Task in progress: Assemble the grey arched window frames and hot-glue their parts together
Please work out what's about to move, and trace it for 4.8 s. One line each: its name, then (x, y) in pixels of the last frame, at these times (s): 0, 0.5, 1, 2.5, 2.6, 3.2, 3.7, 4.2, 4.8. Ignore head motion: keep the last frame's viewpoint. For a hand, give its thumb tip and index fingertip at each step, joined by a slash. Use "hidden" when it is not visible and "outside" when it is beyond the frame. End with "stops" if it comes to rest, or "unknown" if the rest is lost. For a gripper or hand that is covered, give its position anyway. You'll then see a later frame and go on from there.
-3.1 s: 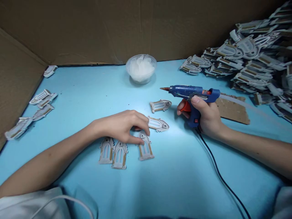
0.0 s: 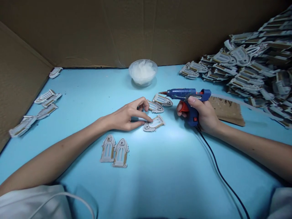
blue hot glue gun: (188, 99) (189, 99) (189, 99) (173, 114) (174, 114) (173, 114) (173, 115) (183, 108) (189, 97)
grey arched window frame: (154, 124) (157, 123) (153, 125) (155, 123) (155, 123) (155, 123) (155, 124) (155, 123) (157, 112)
left hand: (146, 123)/(153, 124) (147, 120)/(151, 116) (147, 123)/(152, 115) (146, 125)/(148, 116) (146, 125)/(148, 116) (147, 125)/(149, 116) (147, 125)/(149, 116) (148, 127)/(150, 116) (121, 146)/(124, 143)
right hand: (185, 97)/(180, 109) (185, 97)/(181, 109) (185, 97)/(181, 109) (169, 119)/(176, 127) (168, 119)/(177, 126) (169, 120)/(180, 127) (168, 120)/(180, 127) (177, 112)/(173, 120) (185, 95)/(180, 107)

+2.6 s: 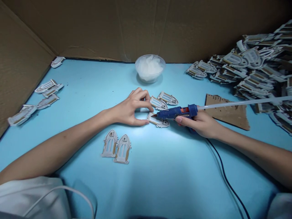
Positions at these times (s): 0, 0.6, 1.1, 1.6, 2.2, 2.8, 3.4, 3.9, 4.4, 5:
blue hot glue gun: (179, 113) (179, 113) (179, 114) (190, 108) (197, 96) (196, 97) (187, 117) (189, 111) (182, 115) (182, 116)
grey arched window frame: (159, 121) (158, 121) (159, 121) (159, 121) (163, 109) stops
grey arched window frame: (123, 149) (123, 149) (123, 149) (123, 149) (126, 151) (158, 123) stops
left hand: (150, 122)/(152, 113) (150, 122)/(153, 113) (150, 123)/(153, 114) (152, 125)/(154, 114) (123, 142)/(127, 139) (155, 122)/(148, 118) (151, 126)/(149, 118) (151, 124)/(147, 119) (151, 124)/(147, 119) (153, 125)/(147, 120)
right hand: (174, 118)/(181, 126) (174, 119)/(184, 126) (174, 119)/(184, 127) (185, 111)/(178, 118) (194, 94)/(186, 106) (193, 97)/(185, 109) (182, 123)/(187, 127) (187, 116)/(185, 125) (177, 123)/(185, 127) (176, 121)/(190, 127)

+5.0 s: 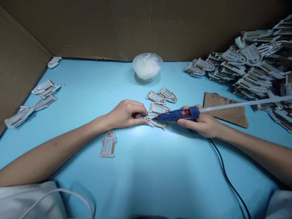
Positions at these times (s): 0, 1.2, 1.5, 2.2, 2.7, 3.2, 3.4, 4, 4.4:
blue hot glue gun: (180, 115) (191, 104) (192, 99) (191, 100) (188, 105) (180, 112) (188, 104) (194, 98) (193, 99)
left hand: (151, 124)/(145, 120) (150, 123)/(146, 119) (142, 118)/(155, 117) (146, 125)/(152, 122) (145, 120)/(150, 113) (145, 122)/(149, 113) (147, 124)/(150, 113) (150, 123)/(153, 123) (150, 124)/(151, 125)
right hand: (174, 120)/(189, 125) (185, 107)/(180, 116) (188, 98)/(183, 110) (188, 100)/(181, 111) (185, 108)/(181, 119) (175, 118)/(176, 124) (184, 106)/(181, 118) (190, 99)/(184, 111) (189, 99)/(183, 111)

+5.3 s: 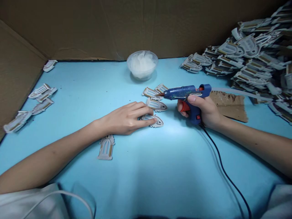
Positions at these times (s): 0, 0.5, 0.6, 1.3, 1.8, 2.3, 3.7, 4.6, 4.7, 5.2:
left hand: (145, 122)/(156, 122) (145, 123)/(156, 120) (145, 121)/(154, 118) (148, 123)/(154, 122) (147, 122)/(157, 121) (147, 122)/(154, 122) (144, 121)/(151, 121) (144, 116)/(145, 115) (143, 112)/(141, 113) (132, 92)/(129, 100)

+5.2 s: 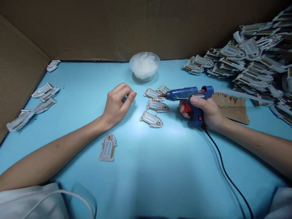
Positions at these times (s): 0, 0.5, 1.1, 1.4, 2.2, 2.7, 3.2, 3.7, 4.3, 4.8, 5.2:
blue hot glue gun: (191, 97) (190, 99) (176, 111) (174, 112) (173, 111) (173, 110) (174, 111) (189, 97) (193, 94) (193, 100) (196, 104)
left hand: (134, 93)/(132, 101) (139, 99)/(139, 103) (146, 121)/(149, 111) (147, 121)/(148, 112) (148, 122)/(151, 114) (148, 122)/(151, 115) (148, 123)/(151, 114) (146, 117)/(149, 112) (133, 107)/(125, 111) (103, 117)/(116, 119) (103, 132)/(112, 137)
right hand: (188, 98)/(183, 110) (185, 102)/(182, 111) (170, 118)/(177, 124) (168, 117)/(175, 124) (169, 117)/(183, 124) (169, 117)/(183, 124) (168, 118)/(177, 125) (186, 99)/(179, 109) (195, 90)/(181, 105) (192, 99)/(184, 109) (194, 104)/(185, 113)

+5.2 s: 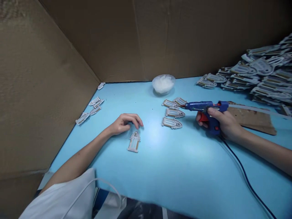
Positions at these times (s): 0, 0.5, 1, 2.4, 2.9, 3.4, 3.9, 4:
blue hot glue gun: (208, 110) (203, 107) (189, 134) (186, 130) stops
grey arched window frame: (134, 142) (156, 137) (164, 136) stops
left hand: (133, 128)/(139, 132) (152, 142)/(156, 134) (161, 140)/(161, 130) stops
right hand: (205, 109)/(200, 118) (199, 105)/(195, 117) (184, 138)/(192, 142) (181, 133)/(191, 142) stops

